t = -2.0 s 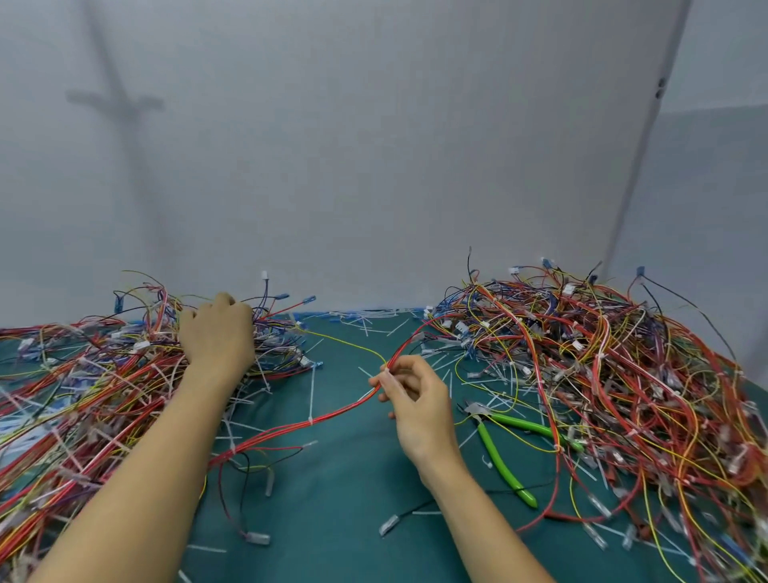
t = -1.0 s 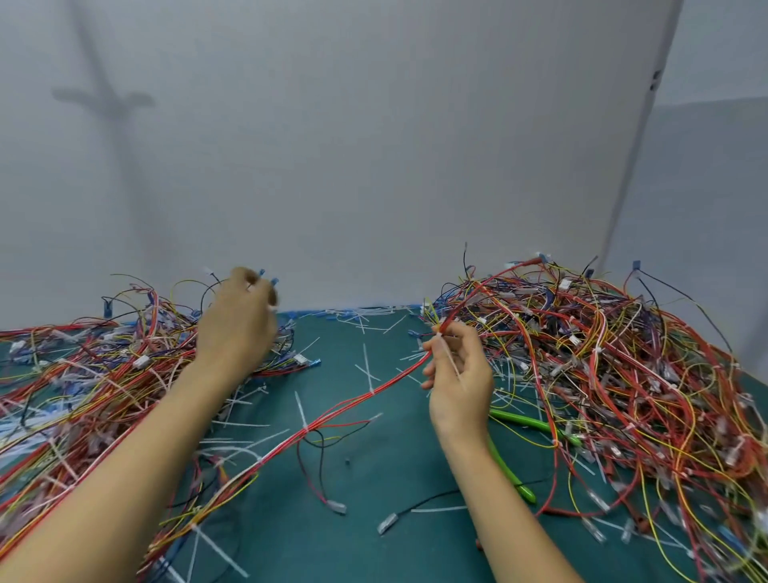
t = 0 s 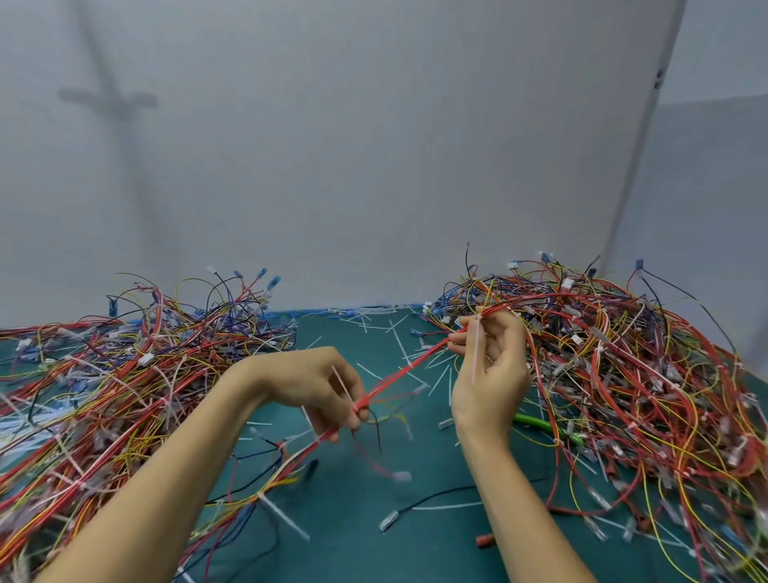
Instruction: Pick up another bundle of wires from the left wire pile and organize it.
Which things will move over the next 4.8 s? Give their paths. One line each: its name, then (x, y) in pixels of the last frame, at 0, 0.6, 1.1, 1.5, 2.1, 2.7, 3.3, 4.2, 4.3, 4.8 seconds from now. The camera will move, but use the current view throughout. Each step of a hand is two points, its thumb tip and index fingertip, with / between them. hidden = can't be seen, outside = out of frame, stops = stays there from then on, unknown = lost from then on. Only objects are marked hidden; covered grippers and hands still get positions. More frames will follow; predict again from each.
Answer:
red and yellow wire harness with white cable ties: (358, 408) (327, 283) (333, 297) (392, 367) (402, 369) (356, 309) (353, 386) (347, 365) (348, 367) (345, 371)
left hand: (352, 424)/(361, 418) (321, 308)/(320, 303) (330, 314)/(328, 315) (338, 347)/(346, 347) (345, 362)/(355, 394) (292, 330)/(280, 331) (296, 333)/(309, 328) (346, 302)/(353, 310) (344, 306)/(350, 306) (333, 324)/(343, 313)
right hand: (480, 321)/(477, 314) (383, 344)/(415, 308) (337, 385)/(336, 369) (377, 366)/(356, 370) (399, 344)/(382, 340) (404, 359)/(424, 304) (353, 386)/(363, 387) (347, 376)/(337, 371) (352, 380)/(341, 375) (360, 371)/(345, 374)

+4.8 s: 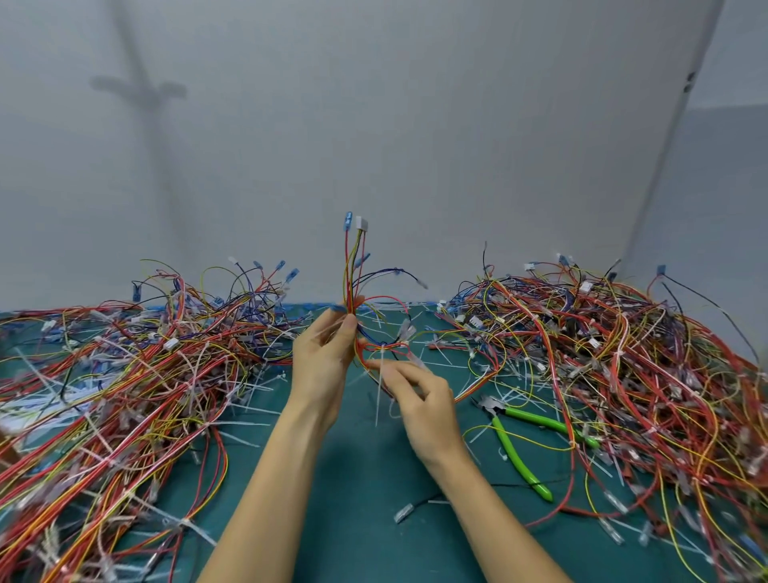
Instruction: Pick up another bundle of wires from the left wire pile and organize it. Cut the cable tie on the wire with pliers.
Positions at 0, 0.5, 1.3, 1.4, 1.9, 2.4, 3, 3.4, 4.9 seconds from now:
red and yellow wire harness with white cable ties: (365, 364) (359, 371) (368, 365) (356, 364) (368, 328) (333, 337) (365, 300) (355, 342) (317, 365)
green-handled cutting pliers: (520, 432) (520, 432) (520, 432) (520, 432) (520, 432) (520, 432) (520, 432) (520, 432) (460, 384)
left hand: (355, 318)/(365, 307) (349, 325)/(353, 316) (341, 319)/(348, 326) (321, 308)/(331, 312) (380, 320)/(383, 317) (297, 291)/(310, 287) (327, 295)/(326, 283) (347, 318)/(349, 279) (293, 351)/(322, 298)
right hand: (379, 365)/(365, 367) (364, 375)/(354, 378) (391, 368)/(386, 352) (391, 370)/(386, 363) (387, 347)/(366, 369) (386, 395)/(370, 395) (435, 343)/(424, 335) (462, 373)/(449, 370) (475, 361)/(450, 353)

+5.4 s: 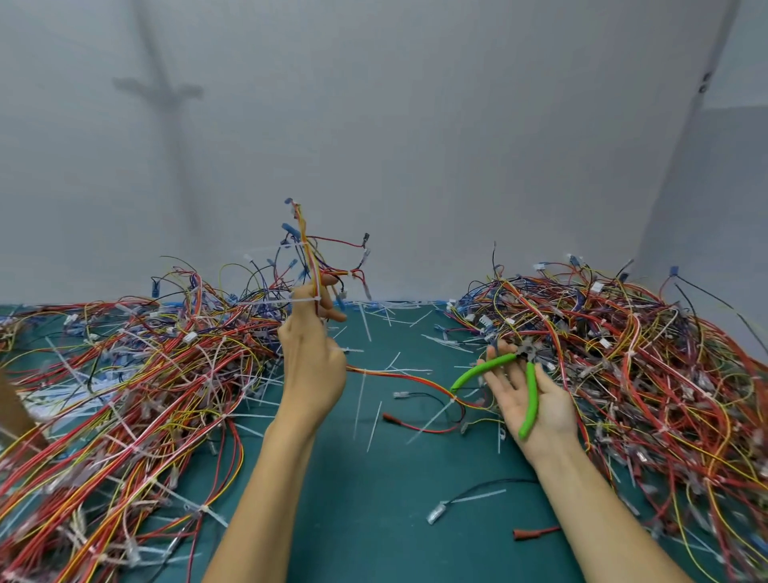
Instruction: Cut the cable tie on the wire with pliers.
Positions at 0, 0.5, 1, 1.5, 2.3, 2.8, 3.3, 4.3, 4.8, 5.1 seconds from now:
red and yellow wire harness with white cable ties: (336, 361) (313, 376) (338, 389) (376, 390) (430, 381) (412, 383) (424, 383) (403, 380) (410, 383) (410, 385)
green-handled cutting pliers: (509, 379) (529, 383) (496, 367) (471, 329) (454, 345) (428, 360) (459, 353) (430, 367) stops
left hand: (312, 351)/(335, 292) (286, 351)/(305, 296) (310, 357)/(337, 295) (356, 376)/(387, 317) (402, 332)/(415, 309) (404, 333)/(411, 337) (426, 342)/(424, 355) (393, 325)/(398, 337) (403, 327)/(410, 338) (404, 328)/(411, 340)
right hand: (529, 360)/(502, 347) (545, 354)/(516, 345) (515, 330)/(482, 330) (447, 307)/(444, 309) (436, 332)/(434, 336) (408, 345)/(401, 342) (436, 331)/(435, 340) (430, 357)/(418, 387) (432, 354)/(432, 396) (430, 353)/(421, 400)

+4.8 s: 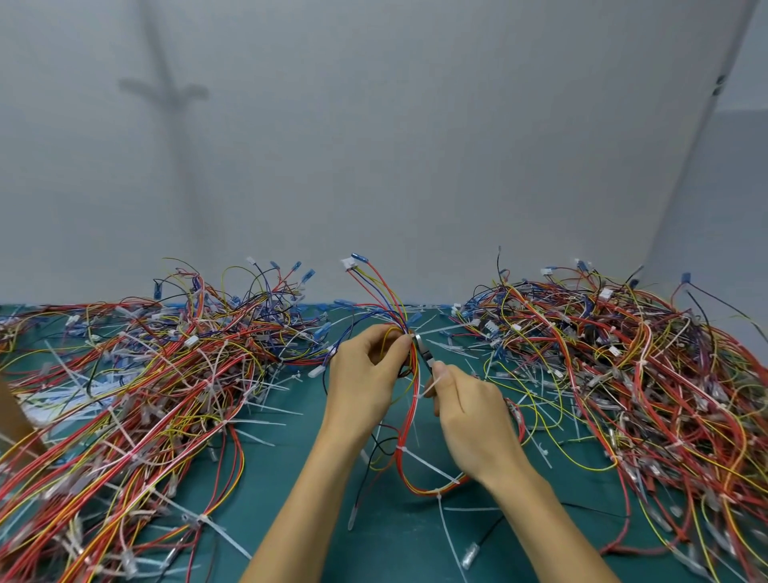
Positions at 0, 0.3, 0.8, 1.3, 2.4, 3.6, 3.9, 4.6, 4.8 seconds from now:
red and yellow wire harness with white cable ties: (415, 392) (416, 393) (412, 390) (406, 390) (395, 402) (394, 386) (405, 384) (409, 385) (412, 385)
green-handled cutting pliers: (440, 379) (438, 380) (448, 381) (455, 378) (459, 376) (423, 383) stops
left hand: (409, 334)/(416, 345) (410, 334)/(417, 347) (395, 333)/(409, 346) (382, 342)/(405, 323) (415, 358)/(389, 345) (381, 333)/(349, 341) (398, 335)/(379, 337) (399, 338)/(365, 344) (402, 336)/(368, 342)
right hand: (438, 362)/(438, 405) (437, 361)/(426, 409) (448, 344)/(422, 386) (409, 373)/(418, 360) (423, 370)/(430, 370) (422, 362)/(404, 400) (420, 366)/(410, 405) (420, 365)/(417, 410) (422, 364)/(422, 409)

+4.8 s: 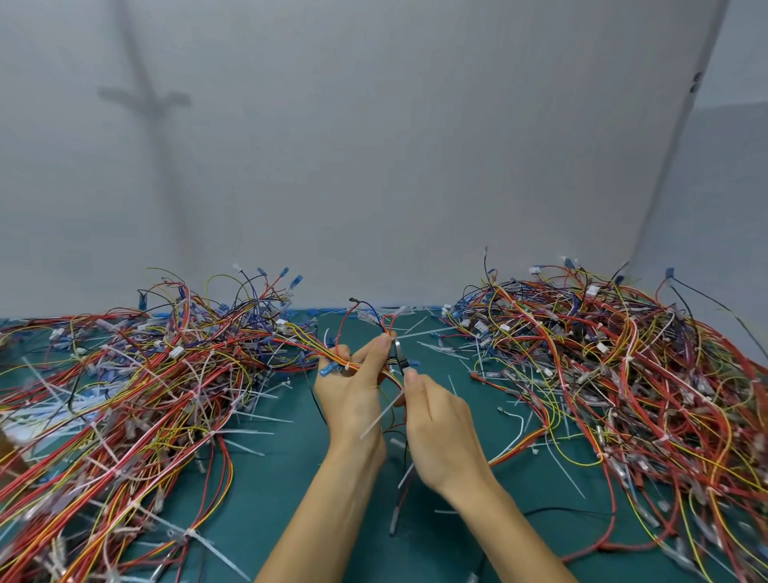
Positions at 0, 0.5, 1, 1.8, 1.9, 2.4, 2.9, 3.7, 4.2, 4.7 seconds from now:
red and yellow wire harness with white cable ties: (400, 389) (400, 389) (401, 391) (412, 382) (416, 381) (447, 379) (430, 387) (415, 388) (423, 388) (408, 383)
green-handled cutting pliers: (410, 385) (412, 384) (413, 386) (445, 378) (447, 377) (481, 369) (464, 374) (458, 376) stops
left hand: (389, 340)/(354, 347) (384, 340)/(355, 348) (387, 341)/(366, 345) (391, 341)/(394, 349) (397, 343)/(405, 353) (303, 329)/(330, 334) (435, 376)/(439, 367) (411, 364)/(399, 359) (419, 365)/(411, 351) (402, 353)/(392, 344)
right hand: (408, 368)/(409, 413) (411, 366)/(410, 417) (414, 366)/(406, 415) (395, 376)/(406, 376) (401, 375)/(409, 374) (448, 352)/(445, 352) (429, 361)/(422, 361) (418, 359)/(419, 366) (435, 353)/(424, 371) (432, 348)/(423, 374)

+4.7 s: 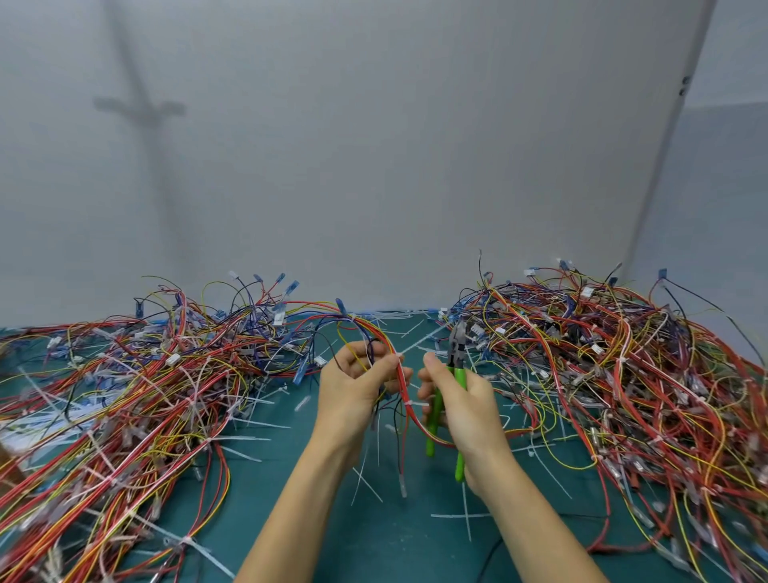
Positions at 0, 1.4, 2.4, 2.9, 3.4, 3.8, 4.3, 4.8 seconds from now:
red and yellow wire harness with white cable ties: (403, 387) (392, 389) (389, 389) (374, 390) (370, 387) (367, 382) (395, 383) (433, 360)
green-handled cutting pliers: (452, 385) (420, 393) (423, 402) (440, 386) (470, 371) (479, 365) (431, 388) (462, 384)
left hand: (397, 357)/(387, 349) (388, 351)/(375, 346) (388, 349)/(373, 344) (361, 346)/(387, 340) (349, 336)/(368, 340) (339, 341)/(356, 339) (369, 363)/(370, 358) (398, 382)/(395, 390)
right hand: (427, 352)/(418, 378) (412, 372)/(416, 411) (419, 362)/(409, 421) (396, 382)/(401, 385) (464, 340)/(440, 348) (464, 334)/(448, 342) (396, 390)/(406, 394) (431, 371)/(429, 375)

